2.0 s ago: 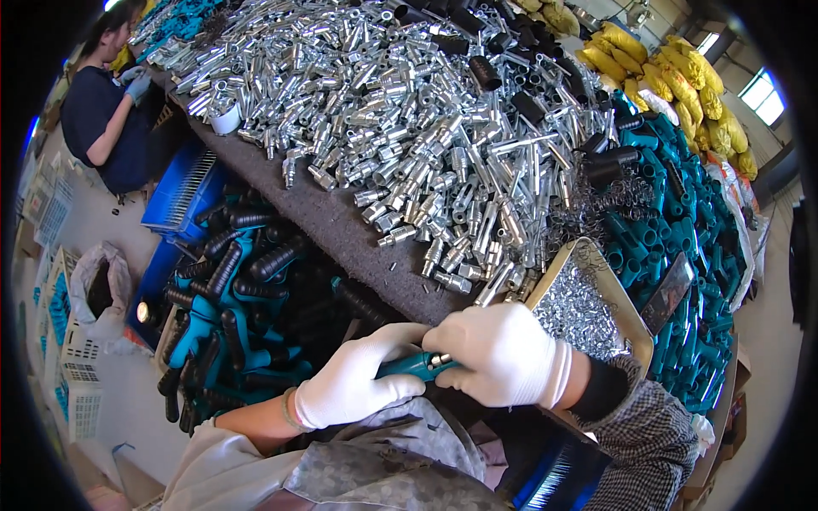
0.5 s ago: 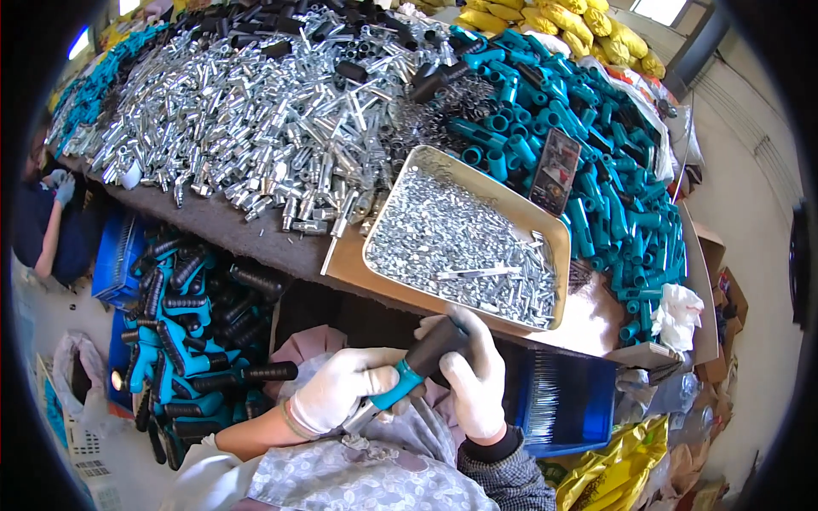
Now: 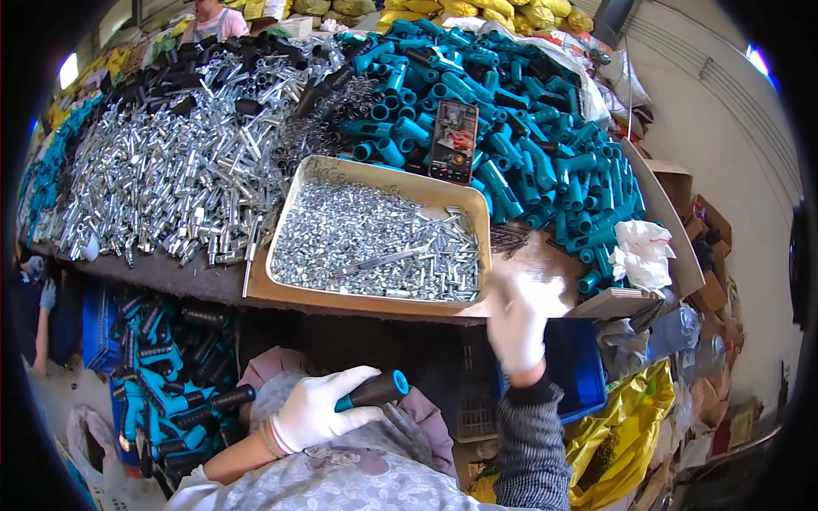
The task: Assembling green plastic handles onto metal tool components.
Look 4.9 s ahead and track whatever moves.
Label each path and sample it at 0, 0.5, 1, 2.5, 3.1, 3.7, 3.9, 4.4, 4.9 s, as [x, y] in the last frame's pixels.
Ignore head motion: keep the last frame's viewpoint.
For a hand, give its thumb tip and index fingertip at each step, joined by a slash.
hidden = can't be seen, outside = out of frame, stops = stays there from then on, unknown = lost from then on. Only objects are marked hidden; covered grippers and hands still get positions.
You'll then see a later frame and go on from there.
teal barrel with metal core: [350, 401] [354, 397] [361, 392] [327, 380] [301, 395] [277, 428] [281, 437] [291, 429] [285, 418]
black plastic sleeve: [377, 390] [381, 385] [387, 379] [355, 366] [330, 380] [322, 424] [325, 434] [323, 428] [312, 414]
long coil spring: hidden [519, 271] [523, 276] [394, 343] [368, 365] hidden hidden hidden hidden
teal pistol handle with black grip: hidden hidden hidden [561, 192] [429, 342] [405, 381] [405, 386] [407, 414] [362, 402]
left hand: [382, 418]/[376, 373] [388, 414]/[380, 368] [391, 409]/[383, 362] [365, 400]/[352, 345] [332, 408]/[323, 359] [312, 441]/[331, 419] [313, 446]/[331, 426] [305, 430]/[302, 401] [295, 421]/[301, 402]
right hand: [494, 290]/[488, 285] [531, 273]/[531, 267] [542, 274]/[545, 272] [558, 226]/[574, 199] [441, 368]/[450, 329] [383, 432]/[348, 428] [385, 436]/[353, 429] [437, 352]/[407, 323] [380, 392]/[359, 370]

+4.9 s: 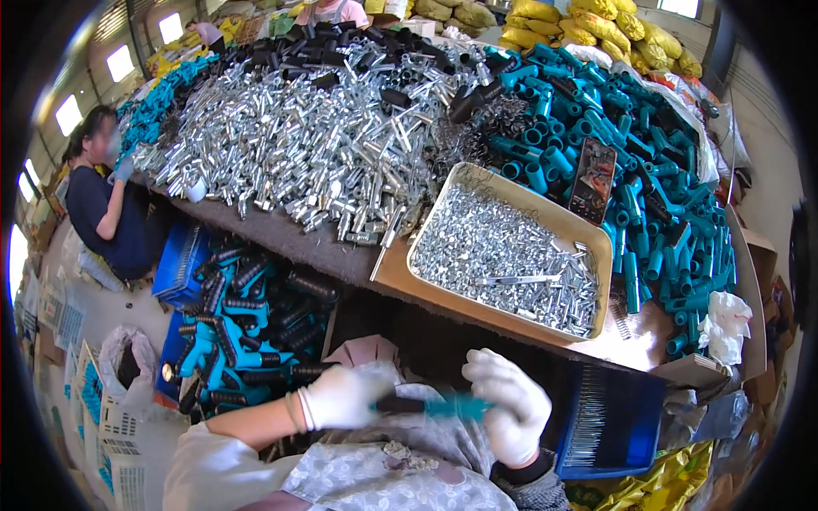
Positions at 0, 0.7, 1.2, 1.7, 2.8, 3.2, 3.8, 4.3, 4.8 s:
teal barrel with metal core: [368, 404] [356, 390] [396, 392] [397, 386] [425, 393] [444, 393] [459, 404] [462, 404] [468, 402]
black plastic sleeve: [397, 406] [379, 390] [400, 403] [423, 415] [436, 430] hidden hidden hidden hidden
teal pistol handle with black grip: [460, 408] [445, 397] [453, 440] [448, 449] [489, 423] [504, 413] [514, 414] [521, 415] [530, 411]
silver metal nozzle: hidden hidden hidden hidden [324, 212] [385, 348] [411, 381] [403, 371] [415, 372]
left hand: [378, 409]/[390, 392] [389, 399]/[386, 381] [397, 364]/[405, 347] [361, 251]/[358, 250] [325, 229]/[322, 221] [400, 353]/[399, 343] [404, 394]/[422, 366] [405, 385]/[412, 369] [400, 379]/[406, 370]
right hand: [491, 401]/[480, 377] [489, 389]/[474, 374] [403, 405]/[395, 390] [402, 412]/[400, 396] [419, 402]/[410, 372] [427, 398]/[434, 359] [437, 413]/[438, 388] [436, 407]/[443, 379] [439, 404]/[447, 376]

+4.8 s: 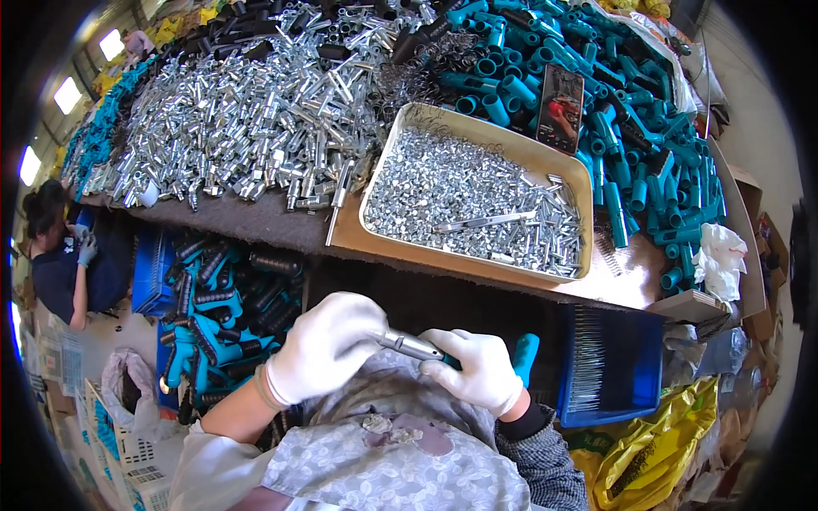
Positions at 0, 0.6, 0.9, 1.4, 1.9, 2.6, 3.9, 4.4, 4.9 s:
teal barrel with metal core: [452, 362] [440, 343] hidden hidden hidden hidden hidden hidden hidden
teal pistol handle with black grip: [521, 364] [348, 370] [396, 346] [397, 342] [412, 332] hidden hidden hidden hidden
silver metal nozzle: [387, 339] [481, 326] hidden hidden hidden hidden hidden hidden hidden
left hand: [373, 348]/[377, 338] [363, 393]/[378, 340] [393, 367]/[399, 331] [401, 360]/[398, 332] [417, 346]/[409, 327] [416, 341]/[412, 333] [424, 345]/[418, 334] [424, 343]/[421, 333] [418, 342]/[411, 333]
right hand: [421, 368]/[426, 337] [496, 306]/[481, 304] [414, 311]/[416, 303] [420, 284]/[423, 274] [419, 292]/[423, 281] [407, 311]/[409, 307] [406, 317]/[407, 303] [404, 299]/[401, 299] [403, 315]/[403, 294]

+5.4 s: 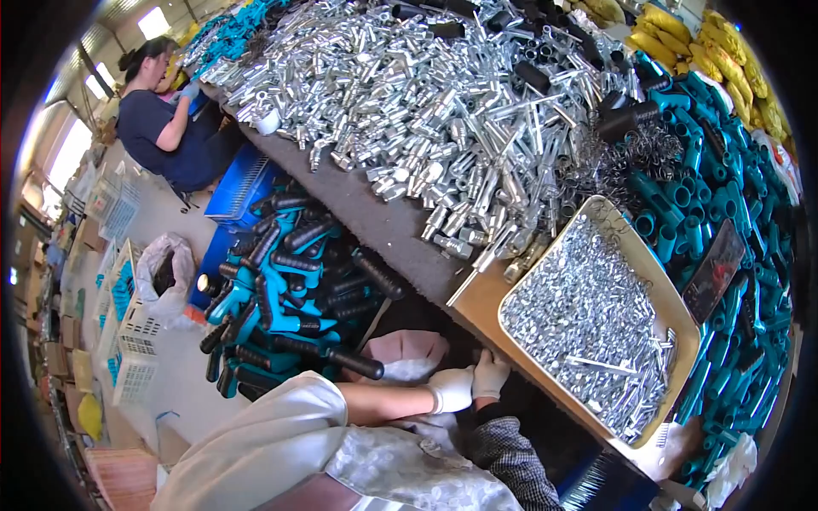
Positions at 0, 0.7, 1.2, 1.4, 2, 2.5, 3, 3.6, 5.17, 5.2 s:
teal pistol handle with black grip: hidden [482, 382] hidden hidden hidden hidden [353, 321] [257, 282] hidden hidden
left hand: [468, 390]/[468, 379] [478, 404]/[476, 386] [467, 386]/[481, 383] [457, 395]/[467, 383] [468, 383]/[466, 376] [477, 378]/[475, 369] [339, 356]/[357, 299] [265, 295]/[255, 255] [498, 77]/[492, 78] [495, 74]/[489, 75]
right hand: [479, 355]/[483, 346] [494, 360]/[494, 357] [476, 352]/[480, 344] [469, 362]/[472, 354] [482, 346]/[484, 343] [493, 343]/[490, 339] [523, 375]/[513, 368] [496, 376]/[486, 373] [438, 374]/[424, 369] [438, 374]/[425, 368]

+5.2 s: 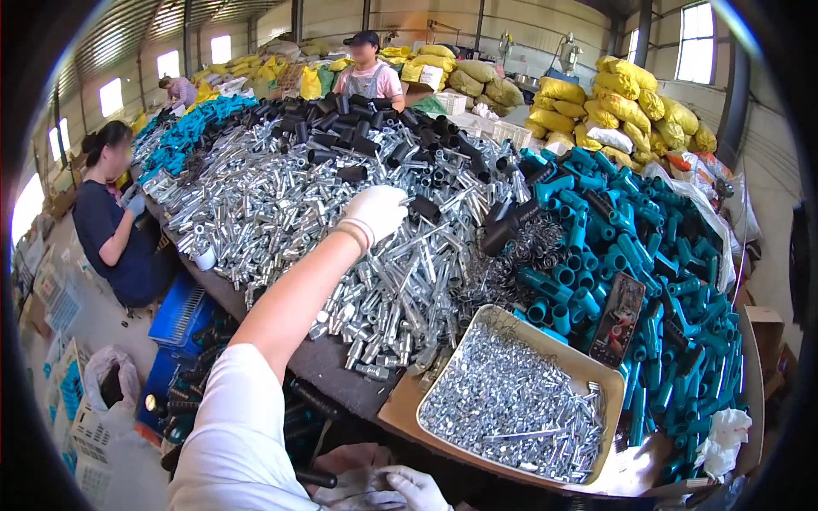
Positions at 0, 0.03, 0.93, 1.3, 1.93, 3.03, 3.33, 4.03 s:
thin stepped metal tube: hidden hidden hidden hidden [410, 492] [390, 480] hidden hidden
slotted metal cylinder: hidden hidden hidden hidden hidden [410, 498] [405, 505] [424, 487]
left hand: [406, 210]/[401, 210] [403, 206]/[399, 207] [409, 212]/[405, 211] [412, 210]/[408, 208] [409, 203]/[406, 199] [419, 480]/[441, 478] outside/[415, 494] [391, 468]/[399, 437]
right hand: [390, 474]/[377, 472] [391, 474]/[378, 471] [392, 472]/[379, 470] [394, 472]/[381, 470] [398, 474]/[385, 473] [405, 510]/[403, 492] [453, 504]/[450, 491] outside/[494, 504]

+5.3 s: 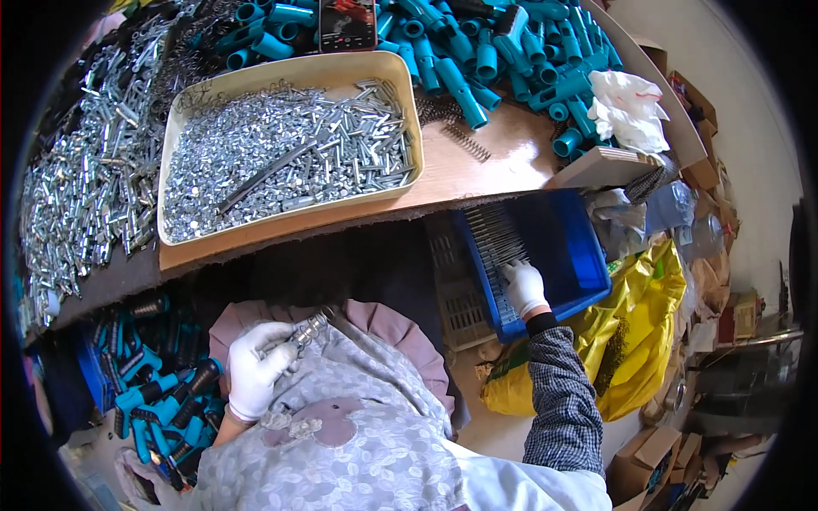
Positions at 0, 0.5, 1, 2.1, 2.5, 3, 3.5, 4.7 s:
slotted metal cylinder: [307, 332] [298, 323] [226, 324] [266, 371] [275, 375] [275, 358] [270, 347] [260, 382]
short dark coil spring: [326, 314] [317, 301] [233, 278] [291, 354] [296, 360] [298, 336] [294, 324] hidden
metal piston pin: hidden hidden [287, 336] [318, 336] [313, 347] [307, 329] hidden hidden
teal plastic barrel: [461, 93] [461, 93] [461, 93] [461, 93] [461, 93] [461, 93] [461, 93] [310, 359]
left hand: [291, 349]/[291, 329] [294, 346]/[292, 317] [241, 349]/[220, 313] [274, 384]/[262, 358] [284, 389]/[274, 364] [279, 371]/[268, 349] [281, 359]/[269, 337] [284, 395]/[266, 356]
right hand: [507, 276]/[502, 273] [505, 264]/[509, 261] [289, 342]/[280, 327] [315, 350]/[311, 335] [309, 362]/[304, 337] [329, 354]/[311, 331] [407, 209]/[393, 201] [318, 371]/[308, 340]

